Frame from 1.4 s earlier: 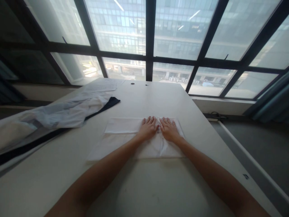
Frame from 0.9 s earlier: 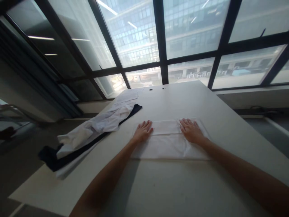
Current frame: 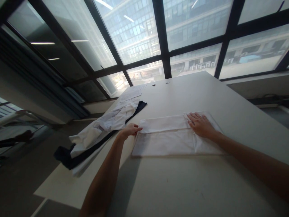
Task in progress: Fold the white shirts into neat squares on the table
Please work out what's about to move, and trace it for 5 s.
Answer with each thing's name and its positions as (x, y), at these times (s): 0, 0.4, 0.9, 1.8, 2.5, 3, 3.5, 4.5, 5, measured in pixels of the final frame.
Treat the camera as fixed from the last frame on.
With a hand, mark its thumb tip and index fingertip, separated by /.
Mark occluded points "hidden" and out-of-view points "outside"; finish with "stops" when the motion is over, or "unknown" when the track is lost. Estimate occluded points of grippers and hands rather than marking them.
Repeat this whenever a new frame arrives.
white shirt: (174, 136) (173, 136) (183, 135) (189, 135) (193, 133) (191, 130) (191, 131) (174, 134) (170, 131)
left hand: (145, 129)/(140, 130) (144, 131)/(143, 131) (165, 114)/(160, 106) (188, 130)/(185, 121) (177, 123)/(178, 117) (190, 132)/(188, 121) (190, 130)/(186, 120) (163, 110)/(171, 114) (166, 115)/(172, 116)
right hand: (189, 122)/(187, 115) (189, 122)/(187, 115) (189, 122)/(187, 115) (189, 121)/(187, 115) (176, 184)/(167, 156) (189, 136)/(184, 139) (210, 121)/(211, 118) (165, 119)/(160, 113) (181, 150)/(172, 133)

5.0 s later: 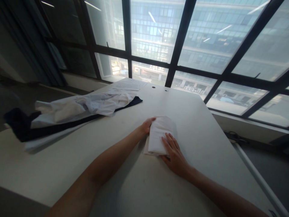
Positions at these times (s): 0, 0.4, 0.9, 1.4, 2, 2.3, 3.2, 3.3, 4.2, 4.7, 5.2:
white shirt: (159, 136) (159, 136) (159, 138) (161, 141) (168, 142) (169, 135) (167, 134) (166, 134) (195, 119) (203, 107) (203, 105)
left hand: (159, 119)/(164, 123) (154, 118)/(153, 114) (166, 127)/(168, 122) (165, 126)/(167, 121) (170, 134)/(173, 127) (163, 128)/(165, 122) (151, 114)/(153, 111) (145, 109)/(147, 107) (144, 108)/(147, 108) stops
right hand: (164, 156)/(162, 137) (171, 156)/(158, 141) (161, 165)/(156, 148) (137, 178)/(139, 154) (176, 133)/(172, 126) (166, 143)/(171, 132) (158, 147)/(155, 140) (159, 147)/(157, 142) (178, 136)/(181, 129) (188, 120)/(189, 118) (191, 116)/(192, 113)

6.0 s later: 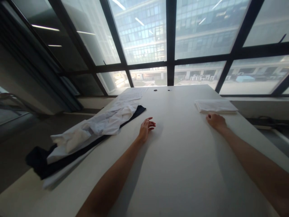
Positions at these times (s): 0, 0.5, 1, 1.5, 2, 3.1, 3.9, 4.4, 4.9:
white button-up shirt: (97, 126) (97, 126) (97, 126) (97, 126) (102, 126) (145, 139) (171, 149) (173, 149) (177, 139)
left hand: (150, 120)/(152, 119) (154, 124)/(158, 123) (161, 133)/(164, 131) (143, 127)/(146, 122) (99, 130)/(92, 122) (139, 132)/(142, 128) (160, 149)/(164, 142) (161, 150)/(165, 145) (163, 150)/(163, 137)
right hand: (208, 116)/(208, 119) (179, 131)/(180, 134) (171, 139)/(174, 141) (172, 139)/(174, 141) (172, 139)/(174, 141) (172, 138)/(173, 140) (177, 137)/(178, 136) (181, 126)/(181, 125) unknown

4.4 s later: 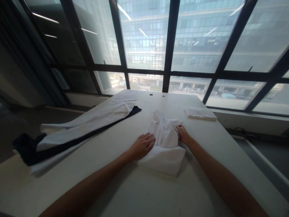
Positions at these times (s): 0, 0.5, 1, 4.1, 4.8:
white button-up shirt: (163, 145) (167, 136) (163, 124) (159, 157) (158, 155)
left hand: (153, 145)/(156, 141) (154, 146)/(155, 135) (148, 132)/(150, 129) (149, 127)/(149, 130) (146, 127)/(149, 122)

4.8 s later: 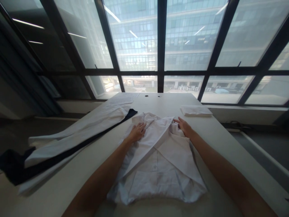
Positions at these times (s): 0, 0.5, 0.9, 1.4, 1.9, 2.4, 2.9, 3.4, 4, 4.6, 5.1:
white button-up shirt: (158, 157) (157, 154) (158, 154) (159, 155) (159, 152) (159, 150) (159, 150) (159, 148) (159, 142) (154, 144) (158, 145)
dark navy garment: (72, 150) (72, 150) (72, 150) (72, 150) (72, 150) (84, 146) (83, 141) (68, 152) stops
left hand: (144, 130)/(146, 124) (145, 130)/(146, 124) (145, 130)/(146, 124) (142, 120)/(142, 118) (143, 116)/(143, 113) (128, 118)/(128, 116) (123, 117)/(121, 114) (147, 132)/(147, 127) (148, 129)/(149, 131) unknown

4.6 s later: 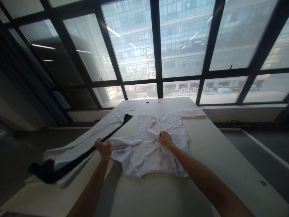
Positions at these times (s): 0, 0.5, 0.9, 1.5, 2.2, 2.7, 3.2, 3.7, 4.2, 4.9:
white button-up shirt: (156, 145) (159, 145) (159, 145) (159, 144) (161, 145) (160, 144) (160, 152) (160, 148) (160, 144) (160, 144)
right hand: (160, 136)/(160, 137) (203, 133)/(201, 135) (192, 138)/(193, 133) (222, 130)/(224, 127) (202, 150)/(205, 143) (170, 160)/(171, 159) (173, 170)/(174, 175) (163, 152)/(160, 143) stops

